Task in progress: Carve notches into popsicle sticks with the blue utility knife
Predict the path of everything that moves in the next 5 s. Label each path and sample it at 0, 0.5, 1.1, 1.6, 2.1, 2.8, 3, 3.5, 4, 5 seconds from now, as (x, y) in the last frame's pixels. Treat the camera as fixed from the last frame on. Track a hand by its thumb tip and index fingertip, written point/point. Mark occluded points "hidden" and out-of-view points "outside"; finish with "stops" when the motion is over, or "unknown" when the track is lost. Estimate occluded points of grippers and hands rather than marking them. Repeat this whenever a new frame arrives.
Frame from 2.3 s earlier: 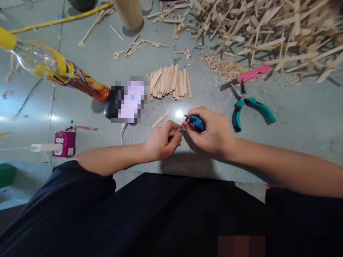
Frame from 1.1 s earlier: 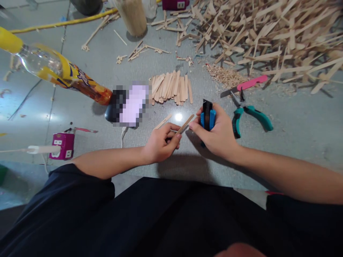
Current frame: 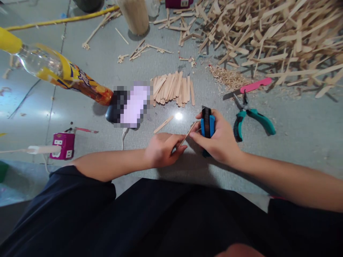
blue utility knife: (207, 127) (206, 128) (207, 132) (205, 132) (204, 131) stops
wooden popsicle stick: (188, 134) (190, 135) (191, 138) (186, 142) stops
left hand: (187, 148)/(186, 141) (188, 150)/(187, 140) (187, 144)/(190, 138) (144, 110)/(132, 80) (139, 112)/(130, 84) (138, 112)/(130, 90) (140, 111)/(132, 93) (138, 109)/(131, 91) (149, 116)/(140, 95) (135, 106)/(130, 93)
right hand: (188, 135)/(198, 119) (190, 135)/(201, 119) (191, 132)/(198, 120) (190, 134)/(195, 124) (189, 132)/(194, 126) stops

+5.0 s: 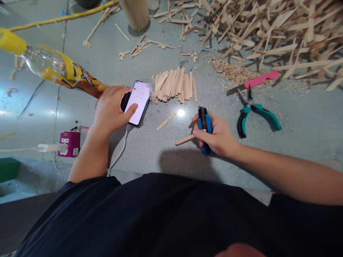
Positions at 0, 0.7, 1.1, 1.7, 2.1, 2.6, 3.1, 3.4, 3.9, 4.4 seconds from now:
blue utility knife: (205, 129) (204, 130) (205, 130) (205, 130) (208, 131) (226, 116) (209, 140) (208, 140) (208, 141) (213, 146)
wooden popsicle stick: (187, 138) (187, 139) (187, 139) (187, 139) (188, 140) (201, 123) (190, 115) (189, 116) (189, 118) (190, 120)
left hand: (137, 103)/(132, 90) (142, 106)/(132, 88) (145, 107)/(133, 93) (141, 110)/(133, 92) (153, 117)/(156, 113) (205, 128)/(198, 139) (191, 122)/(186, 134) (189, 121)/(179, 136) (190, 123)/(183, 137) (194, 128)/(186, 139)
right hand: (189, 134)/(194, 122) (188, 133)/(194, 122) (189, 134)/(194, 123) (187, 134)/(195, 122) (190, 136)/(196, 123) (211, 108)/(216, 102) (192, 126)/(194, 127) (191, 129)/(189, 126) (192, 128)/(190, 127) (193, 131)/(194, 132)

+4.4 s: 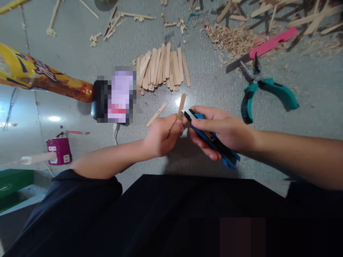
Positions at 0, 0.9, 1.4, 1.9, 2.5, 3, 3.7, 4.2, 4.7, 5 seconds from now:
blue utility knife: (211, 139) (201, 114) (199, 114) (198, 117) (196, 115) (198, 114) (200, 113) (206, 115) (215, 119) (208, 136)
wooden popsicle stick: (181, 110) (180, 105) (180, 105) (181, 106) (183, 108) (183, 108) (182, 107) stops
left hand: (186, 120)/(180, 133) (185, 113)/(186, 119) (185, 113)/(186, 119) (185, 114)/(186, 124) (186, 116)/(181, 132) (184, 116)/(183, 131) (185, 114)/(187, 121) (185, 112)/(186, 120) (184, 111)/(187, 116) (185, 114)/(187, 121)
right hand: (185, 124)/(188, 125) (187, 120)/(194, 108) (185, 119)/(192, 110) (185, 120)/(192, 110) (188, 119)/(183, 106) (188, 119)/(182, 106) (190, 116)/(181, 103) (189, 117)/(188, 108) (202, 82)/(210, 99) (188, 102)/(193, 114)

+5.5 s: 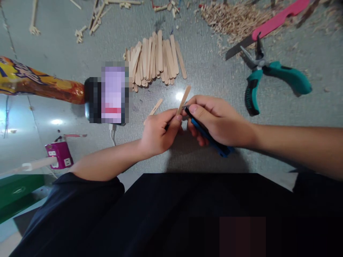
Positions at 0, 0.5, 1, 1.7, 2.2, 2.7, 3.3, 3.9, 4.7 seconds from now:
blue utility knife: (207, 133) (207, 134) (206, 131) (206, 131) (208, 133) (209, 128) (206, 135) (208, 138) (217, 142)
wooden popsicle stick: (182, 104) (183, 106) (184, 104) (185, 104) (185, 105) (183, 102) (184, 104) (185, 105) (186, 110)
right hand: (178, 104)/(186, 117) (178, 106)/(190, 123) (185, 107)/(189, 121) (184, 107)/(188, 119) (185, 110)/(189, 123) (190, 95)/(192, 113) (181, 109)/(187, 118) (183, 111)/(189, 118) (187, 114)/(187, 123)

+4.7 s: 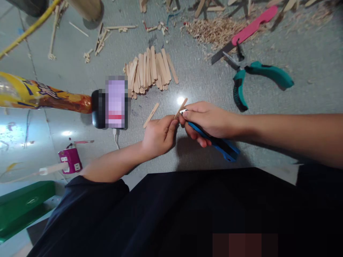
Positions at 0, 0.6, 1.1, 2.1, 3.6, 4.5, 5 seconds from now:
blue utility knife: (211, 138) (215, 131) (221, 130) (208, 131) (208, 134) (216, 87) (188, 137)
wooden popsicle stick: (180, 111) (179, 106) (176, 102) (178, 104) (179, 106) (152, 101) (147, 187)
left hand: (178, 121)/(180, 125) (178, 116)/(180, 124) (177, 109)/(177, 122) (178, 116)/(180, 124) (178, 118)/(180, 124) (155, 116)/(157, 101) (149, 187)/(157, 166)
right hand: (182, 115)/(181, 123) (180, 112)/(182, 121) (178, 121)/(184, 129) (174, 112)/(182, 121) (174, 113)/(182, 122) (197, 99)/(190, 89) (171, 143)/(174, 146)

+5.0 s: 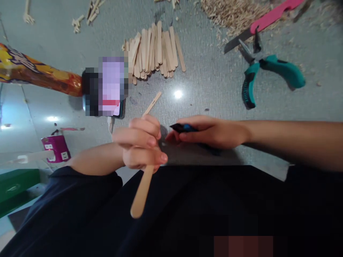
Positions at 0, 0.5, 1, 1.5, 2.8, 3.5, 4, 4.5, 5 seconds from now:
blue utility knife: (192, 131) (215, 87) (197, 110) (194, 114) (191, 114) stops
wooden popsicle stick: (145, 182) (173, 108) (183, 111) stops
left hand: (147, 182)/(156, 160) (170, 107)/(176, 112) (177, 112)/(172, 120) (179, 113)/(171, 120) stops
right hand: (173, 137)/(176, 139) (197, 74)/(202, 83) (189, 115)/(201, 113) (189, 118)/(197, 114) (189, 118)/(197, 113) (191, 116)/(198, 111) (190, 117)/(199, 113) (190, 117)/(200, 114) (191, 116)/(201, 116)

